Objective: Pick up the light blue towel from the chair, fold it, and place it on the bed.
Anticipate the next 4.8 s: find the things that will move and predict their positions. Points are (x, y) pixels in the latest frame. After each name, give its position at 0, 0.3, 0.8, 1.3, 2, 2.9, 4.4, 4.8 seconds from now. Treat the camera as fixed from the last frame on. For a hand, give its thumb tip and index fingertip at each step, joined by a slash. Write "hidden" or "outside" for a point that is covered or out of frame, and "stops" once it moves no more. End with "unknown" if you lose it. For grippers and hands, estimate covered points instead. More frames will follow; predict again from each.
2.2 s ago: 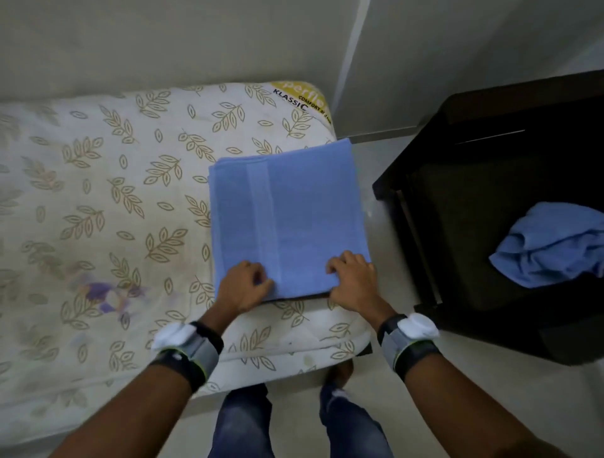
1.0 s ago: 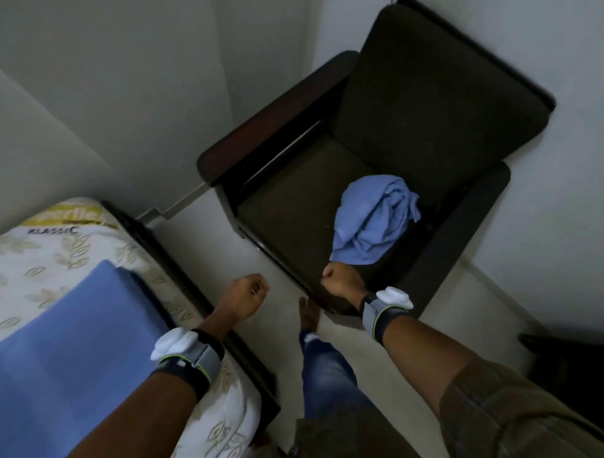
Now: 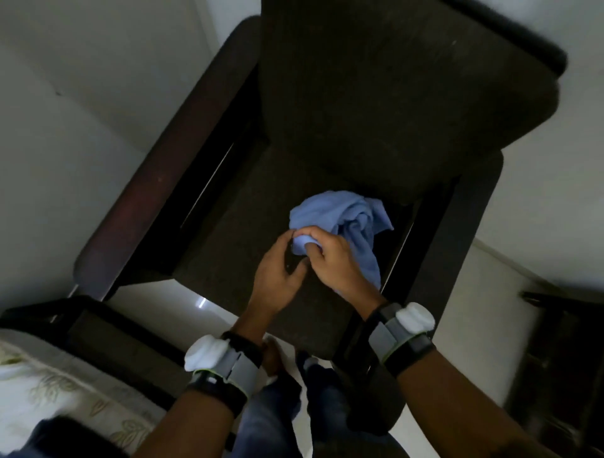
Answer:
light blue towel: (343, 227) (317, 271) (290, 233) (308, 254) (287, 243) (246, 211) (287, 203) (268, 178)
left hand: (309, 257)/(302, 233) (287, 206)/(295, 205) (173, 124)/(192, 136) (286, 134)/(294, 150) (271, 82)/(295, 85) outside (259, 6)/(254, 46) outside
right hand: (309, 239)/(299, 231) (304, 197)/(297, 203) (370, 214)/(367, 218) (304, 135)/(313, 138) (274, 101)/(261, 108) outside (331, 130)/(330, 116) (309, 121)/(312, 108)

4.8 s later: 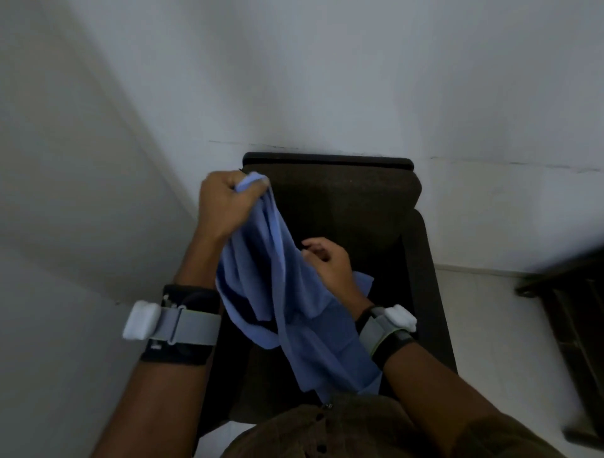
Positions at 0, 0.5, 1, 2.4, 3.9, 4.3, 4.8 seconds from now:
light blue towel: (291, 293) (291, 287) (283, 271) (320, 286) (298, 315) (302, 304) (298, 307)
left hand: (260, 177)/(249, 203) (264, 183)/(255, 214) (185, 174)/(176, 203) (310, 267)/(312, 295) (253, 311)/(260, 305) (261, 305)/(254, 318) (272, 296)/(265, 289)
right hand: (303, 254)/(301, 248) (290, 248)/(291, 251) (364, 263)/(358, 265) (330, 247)/(319, 242) (300, 309)/(298, 310) (286, 294)/(283, 299) (298, 290)/(293, 293)

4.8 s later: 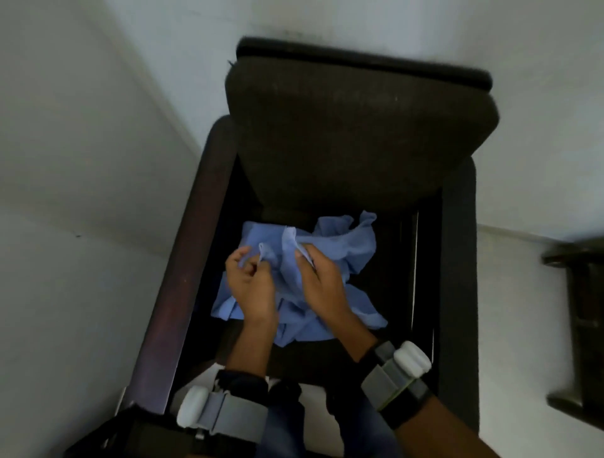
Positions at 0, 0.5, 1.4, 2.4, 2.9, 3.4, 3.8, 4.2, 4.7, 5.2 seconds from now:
light blue towel: (297, 274) (318, 307) (292, 308) (335, 230) (340, 201) (347, 154) (295, 243) (298, 293) (301, 356) (313, 339)
left hand: (264, 256)/(255, 246) (262, 271)/(275, 279) (311, 233)/(300, 261) outside unknown
right hand: (300, 252)/(293, 253) (312, 291)/(305, 268) (303, 267)/(296, 271) (439, 285)/(440, 275) unknown

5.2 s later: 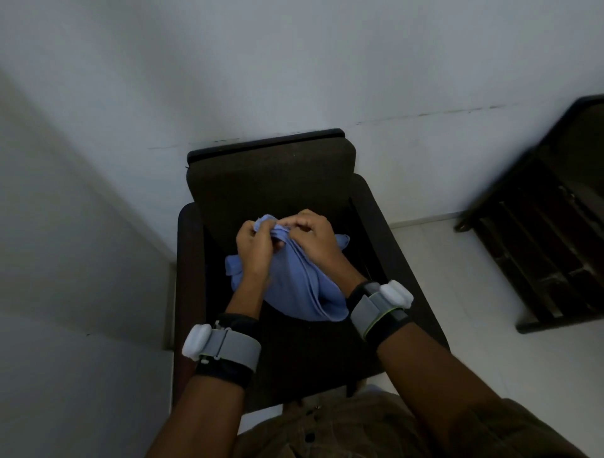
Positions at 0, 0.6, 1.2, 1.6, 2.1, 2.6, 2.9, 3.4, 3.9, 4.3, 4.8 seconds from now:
light blue towel: (293, 276) (288, 251) (253, 235) (284, 239) (289, 211) (293, 206) (324, 315) (304, 315) (295, 318) stops
left hand: (271, 222)/(272, 226) (222, 203)/(224, 204) (142, 184)/(148, 194) (169, 173)/(169, 211) (156, 130)/(170, 172) (156, 165)/(172, 210) (238, 336)/(243, 368) (245, 292)/(249, 311) (273, 324)/(254, 317) (277, 356)/(260, 359) (269, 358)/(260, 363)
right hand: (286, 234)/(278, 232) (354, 257)/(347, 254) (356, 164)/(353, 163) (340, 135)/(338, 140) (344, 110)/(352, 119) (387, 152)/(398, 150) (395, 310)/(396, 309) (342, 275)/(342, 279) (326, 302)/(332, 297) (335, 329)/(342, 328) (347, 336)/(357, 346)

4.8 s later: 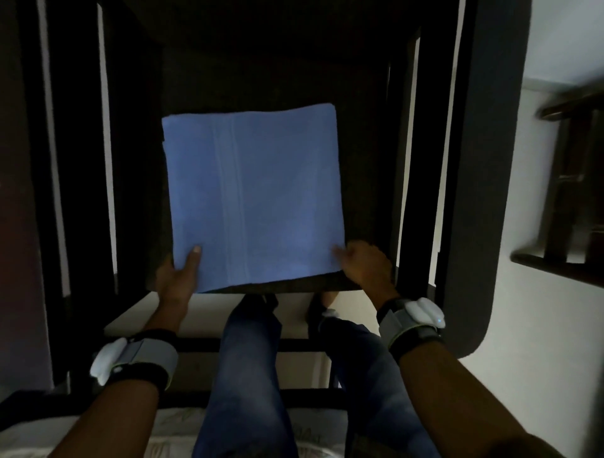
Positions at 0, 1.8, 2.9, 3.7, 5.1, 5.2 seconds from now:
light blue towel: (255, 196) outside outside outside outside outside
right hand: (332, 247)/(341, 262) (389, 417)/(381, 398) outside outside outside outside

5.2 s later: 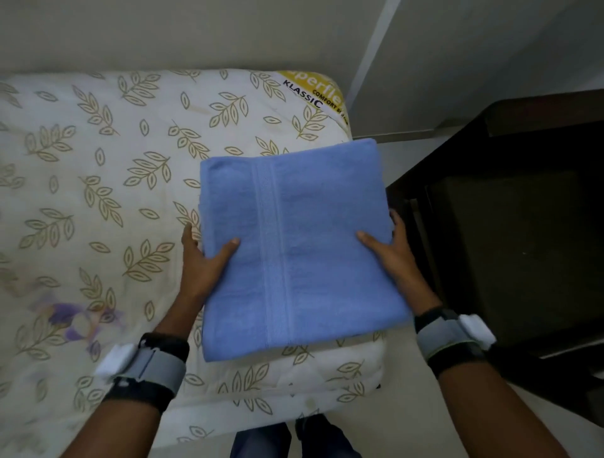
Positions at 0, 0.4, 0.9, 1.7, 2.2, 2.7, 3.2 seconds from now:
light blue towel: (300, 247) (296, 241) (309, 245) outside outside (602, 230) outside
left hand: (236, 236)/(192, 222) (228, 231)/(237, 228) (241, 230)/(253, 229) outside outside outside/(587, 183) (598, 228)/(603, 211)
right hand: (359, 230)/(387, 208) (361, 231)/(349, 231) (379, 242)/(363, 241) outside outside outside outside

